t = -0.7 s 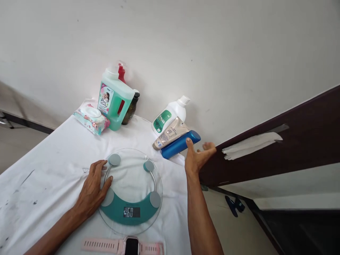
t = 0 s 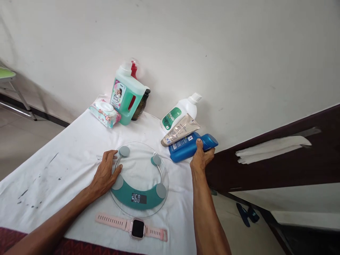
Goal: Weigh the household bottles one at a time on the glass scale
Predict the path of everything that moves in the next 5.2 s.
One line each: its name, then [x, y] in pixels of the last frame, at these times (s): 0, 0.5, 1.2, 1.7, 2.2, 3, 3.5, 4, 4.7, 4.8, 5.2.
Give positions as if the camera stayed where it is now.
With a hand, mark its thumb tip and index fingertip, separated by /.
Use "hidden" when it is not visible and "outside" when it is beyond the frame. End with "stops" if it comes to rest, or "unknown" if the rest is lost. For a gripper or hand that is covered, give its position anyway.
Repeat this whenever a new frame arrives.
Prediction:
blue plastic bottle: [191, 147] [195, 159] [174, 156] [174, 156] [174, 156] [162, 155] [149, 128] [133, 117] stops
right hand: [198, 138]/[202, 142] [207, 157]/[208, 151] unknown

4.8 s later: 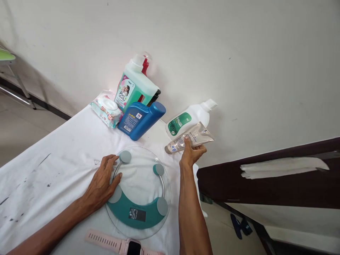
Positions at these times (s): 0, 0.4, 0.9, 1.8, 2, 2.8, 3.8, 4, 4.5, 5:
beige squeeze tube: [190, 138] [199, 145] [180, 168] [190, 161] [190, 161] [190, 161] [194, 136] [146, 111] [131, 113] [133, 113]
left hand: [119, 171]/[121, 158] [119, 173]/[120, 158] [119, 174]/[120, 160] [121, 174]/[121, 159] [121, 174]/[121, 159] [121, 174]/[122, 159] [120, 181]/[120, 162] [119, 181]/[120, 161] [120, 176]/[121, 160] [122, 175]/[122, 159]
right hand: [187, 136]/[198, 140] [189, 141]/[194, 140] [163, 170]/[165, 168] [184, 190]/[179, 187] [181, 189]/[179, 187] [177, 188]/[178, 187] [169, 139]/[173, 133] [136, 114]/[140, 114] [125, 116]/[138, 112] [197, 121]/[203, 127]

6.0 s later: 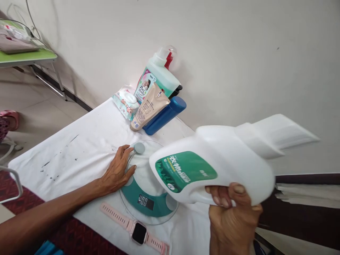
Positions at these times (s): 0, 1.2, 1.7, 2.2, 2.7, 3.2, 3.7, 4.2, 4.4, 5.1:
blue plastic bottle: [165, 116] [165, 116] [165, 116] [165, 116] [165, 116] [165, 116] [165, 116] [165, 117] [166, 119] [191, 163]
white detergent jug with green label: [218, 164] [214, 158] [214, 158] [209, 166] [202, 127] [122, 99] [125, 94] stops
left hand: [133, 165]/[135, 149] [136, 165]/[136, 149] [136, 165]/[136, 149] [135, 166]/[136, 149] [133, 170]/[134, 151] [133, 172]/[134, 152] [132, 168]/[135, 150] [134, 167]/[137, 150] stops
right hand: [227, 178]/[232, 203] [188, 184]/[189, 186] [185, 183]/[188, 184] [217, 188]/[208, 198] [205, 146]/[214, 167] [126, 92]/[133, 106] [141, 122]/[162, 113] [165, 102]/[174, 105] [169, 107]/[179, 109] [202, 158]/[209, 165]

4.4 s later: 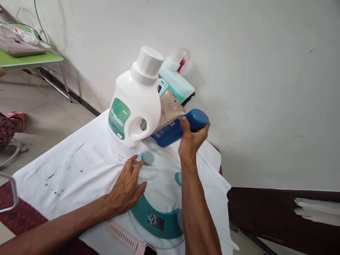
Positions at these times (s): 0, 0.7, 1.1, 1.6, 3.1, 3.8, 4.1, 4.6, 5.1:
blue plastic bottle: [178, 128] [208, 181] [210, 184] [210, 184] [196, 184] [226, 132] [225, 132] stops
right hand: [184, 117]/[194, 119] [229, 184]/[236, 192] [254, 233]/[232, 189] [210, 200]/[206, 202] [207, 192]/[224, 177] [236, 127]/[246, 133] unknown

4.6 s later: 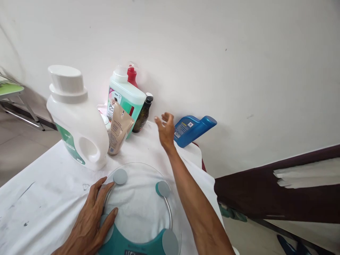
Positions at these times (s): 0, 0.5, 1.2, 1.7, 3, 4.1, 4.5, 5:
dark green pump bottle: [142, 114] [149, 110] [161, 197] [166, 193] [166, 193] [165, 187] [172, 124] [171, 119]
right hand: [157, 117]/[165, 113] [144, 107]/[148, 109] [165, 192]/[162, 183] [167, 220]/[173, 186] [186, 221]/[189, 216] [161, 185]/[170, 170] [167, 118]/[176, 118] [165, 114]/[177, 114]

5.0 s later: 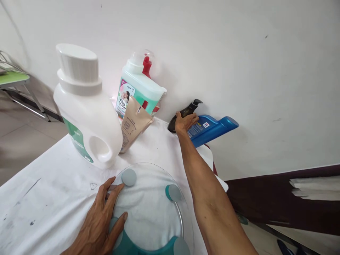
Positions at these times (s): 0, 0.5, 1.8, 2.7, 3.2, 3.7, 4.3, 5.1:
clear bottle with white cap: [158, 106] [158, 106] [170, 202] [176, 195] [176, 195] [176, 195] [167, 204] hidden
left hand: [120, 209]/[122, 185] [121, 209]/[123, 185] [121, 214]/[122, 188] [122, 214]/[123, 188] [123, 214]/[123, 186] [124, 214]/[124, 187] [120, 210]/[121, 188] [119, 207]/[121, 184]
right hand: [178, 111]/[190, 111] [160, 98]/[173, 94] [167, 215]/[173, 193] [188, 240]/[183, 231] [193, 240]/[187, 235] [190, 237]/[185, 233] [150, 217]/[165, 187] unknown

